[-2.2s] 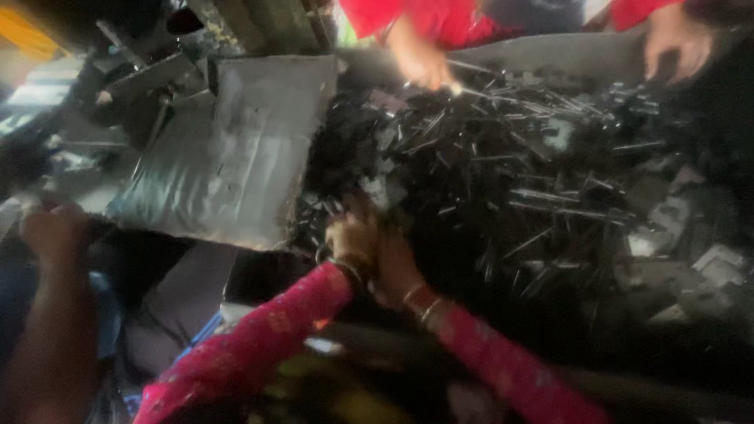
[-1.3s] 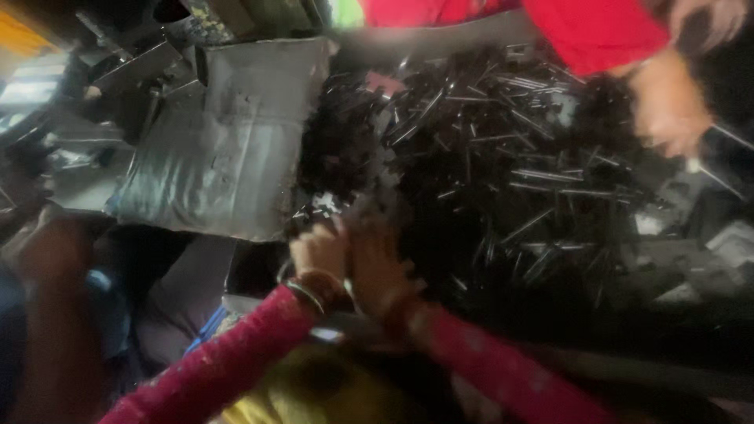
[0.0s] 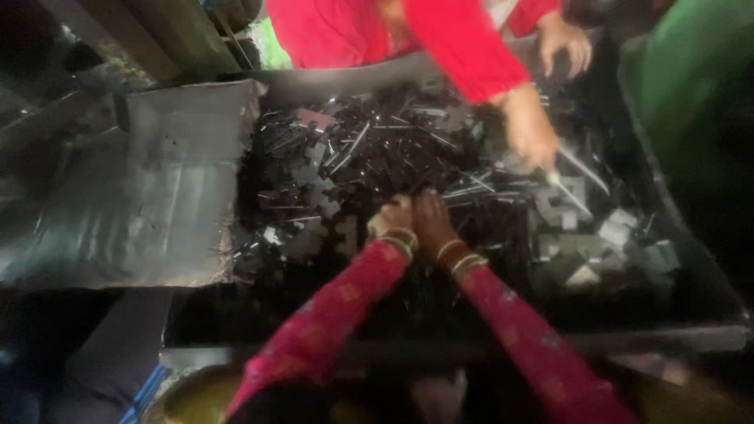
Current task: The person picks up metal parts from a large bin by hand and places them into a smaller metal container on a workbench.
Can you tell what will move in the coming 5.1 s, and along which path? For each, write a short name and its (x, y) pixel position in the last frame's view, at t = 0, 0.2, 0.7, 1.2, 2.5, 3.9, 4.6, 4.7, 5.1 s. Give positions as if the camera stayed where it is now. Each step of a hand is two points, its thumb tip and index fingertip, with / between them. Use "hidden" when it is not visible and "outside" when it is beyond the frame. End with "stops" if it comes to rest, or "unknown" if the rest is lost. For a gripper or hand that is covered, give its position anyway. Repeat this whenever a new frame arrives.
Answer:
bent metal rod rake: hidden hidden hidden hidden (414, 262) hidden (393, 251) (369, 242) (385, 244)
left hand: (403, 230)/(394, 198) (378, 267)/(364, 235) (348, 274)/(339, 247) (354, 333)/(353, 277) (367, 280)/(374, 246) (195, 301)/(183, 281) (203, 299)/(191, 287) (202, 299)/(194, 288) (193, 303)/(193, 287)
right hand: (408, 237)/(415, 197) (376, 283)/(374, 241) (373, 295)/(361, 257) (368, 339)/(360, 280) (476, 347)/(481, 331) (286, 254)/(274, 238) (435, 272)/(427, 238) (421, 268)/(417, 239) (310, 304)/(303, 289)

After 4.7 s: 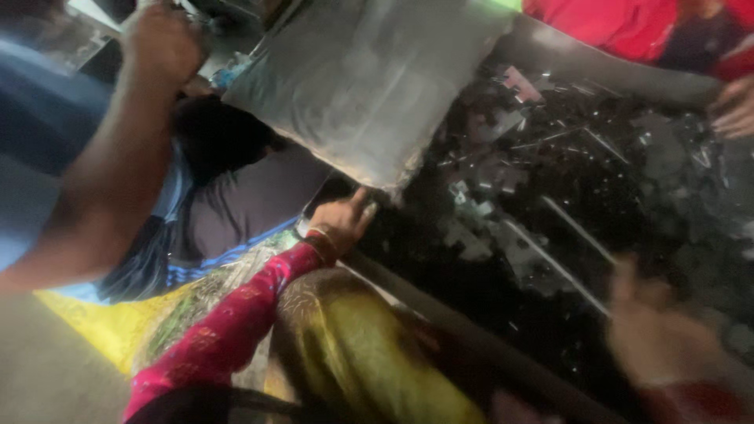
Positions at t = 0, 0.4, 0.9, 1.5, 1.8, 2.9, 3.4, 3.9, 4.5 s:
bent metal rod rake: (565, 250) (584, 263) (608, 280) (640, 303) (659, 294) (737, 301) outside (746, 351) outside
left hand: (372, 209)/(363, 194) (362, 208)/(367, 193) (371, 209)/(368, 189) (445, 249)/(436, 234) (494, 247)/(497, 235) (665, 328)/(684, 297) outside (640, 294)/(710, 286) (737, 410)/outside
right hand: (622, 313)/(630, 280) (442, 263)/(440, 246) (585, 336)/(560, 288) (696, 396)/(719, 341) (674, 379)/(714, 352) (670, 418)/outside (653, 402)/(670, 415) (669, 412)/outside (605, 407)/(617, 386)

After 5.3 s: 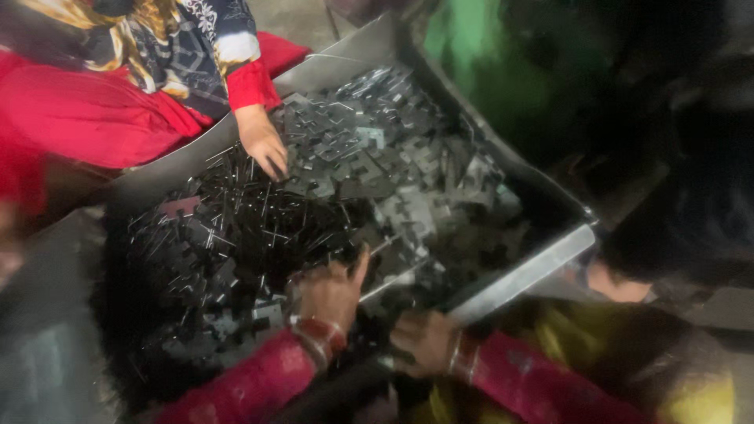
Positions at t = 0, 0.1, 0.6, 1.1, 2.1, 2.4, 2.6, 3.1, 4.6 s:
bent metal rod rake: (386, 269) (375, 275) (348, 248) (339, 281) (309, 225) (387, 221) (442, 218) hidden hidden
left hand: (333, 287)/(363, 247) (322, 299)/(350, 256) (298, 306)/(305, 251) (287, 302)/(316, 263) (317, 263)/(298, 245) (414, 231)/(378, 197) (346, 236)/(336, 210) (300, 326)/(297, 328) (276, 301)/(272, 293)
right hand: (390, 365)/(402, 345) (387, 365)/(403, 347) (393, 359)/(397, 339) (394, 345)/(395, 327) (385, 331)/(390, 321) (387, 337)/(388, 325) (386, 321)/(389, 306) (362, 273)/(360, 260) (358, 318)/(356, 300)

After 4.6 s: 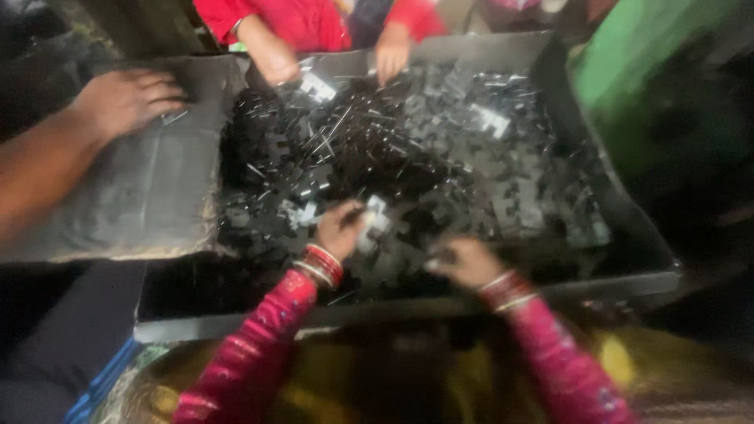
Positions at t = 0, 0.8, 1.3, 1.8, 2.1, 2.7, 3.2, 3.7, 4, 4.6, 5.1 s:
notched metal hinge plate: (373, 224) (243, 201) (145, 184) (145, 184) (145, 184) (145, 184) (145, 184) (145, 184) (145, 184) (145, 184) hidden
notched metal hinge plate: hidden hidden hidden hidden hidden (378, 233) (245, 211) (103, 189) (103, 189) (103, 189) hidden
notched metal hinge plate: hidden hidden hidden hidden hidden hidden hidden hidden hidden (338, 198) (365, 206)
left hand: (370, 218)/(368, 211) (300, 198)/(298, 191) (282, 178)/(268, 148) (399, 275)/(413, 257) (404, 278)/(405, 264) (383, 244)/(382, 218) (103, 169)/(85, 156) (389, 254)/(367, 258) (384, 247)/(373, 246) (337, 182)/(340, 174) (358, 226)/(355, 209)
right hand: (433, 265)/(435, 252) (442, 252)/(449, 231) (461, 251)/(462, 237) (439, 209)/(455, 219) (417, 229)/(424, 219) (405, 221)/(397, 220) (432, 227)/(440, 223) (486, 192)/(477, 183) (425, 246)/(423, 234) (472, 195)/(470, 192) (417, 238)/(434, 227)

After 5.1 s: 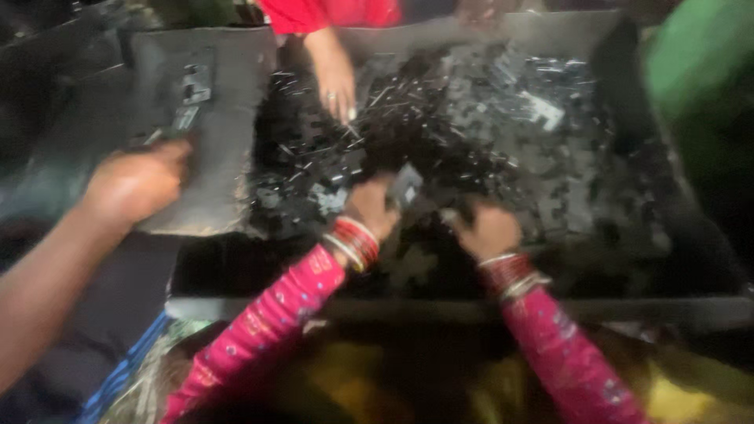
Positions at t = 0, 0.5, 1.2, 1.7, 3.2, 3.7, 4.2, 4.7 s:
notched metal hinge plate: (404, 186) (130, 161) (136, 163) (136, 163) (136, 163) hidden hidden hidden
notched metal hinge plate: hidden hidden hidden (376, 222) (432, 212) (430, 206) (277, 182) (134, 161)
notched metal hinge plate: hidden hidden hidden hidden (451, 214) (371, 196) (281, 176) (179, 153)
left hand: (395, 206)/(392, 189) (182, 133)/(166, 121) (382, 213)/(376, 206) (383, 213)/(374, 203) (436, 225)/(423, 204) (419, 219)/(428, 193) (214, 128)/(216, 126) (362, 173)/(352, 163)
right hand: (454, 222)/(472, 212) (513, 177)/(520, 174) (465, 207)/(461, 203) (409, 246)/(401, 231) (458, 194)/(441, 202) (470, 228)/(486, 194) (480, 224)/(492, 221) (488, 195)/(495, 191)

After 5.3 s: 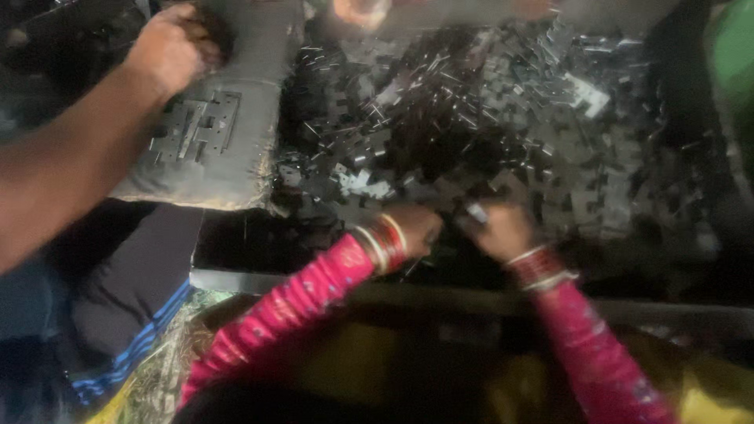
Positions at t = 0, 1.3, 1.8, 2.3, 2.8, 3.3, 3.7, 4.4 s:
notched metal hinge plate: hidden (440, 167) (165, 128) (181, 126) (181, 126) (181, 126) (181, 126) hidden
left hand: (425, 249)/(427, 239) (430, 181)/(438, 154) (226, 103)/(213, 89) (428, 176)/(434, 153) (441, 189)/(446, 180) (443, 195)/(460, 188) (441, 193)/(453, 190) (441, 193)/(454, 192)
right hand: (462, 220)/(470, 212) (548, 216)/(558, 219) (565, 178)/(581, 163) (461, 233)/(461, 210) (451, 224)/(444, 206) (444, 242)/(436, 217) (445, 245)/(435, 218) (444, 248)/(435, 222)

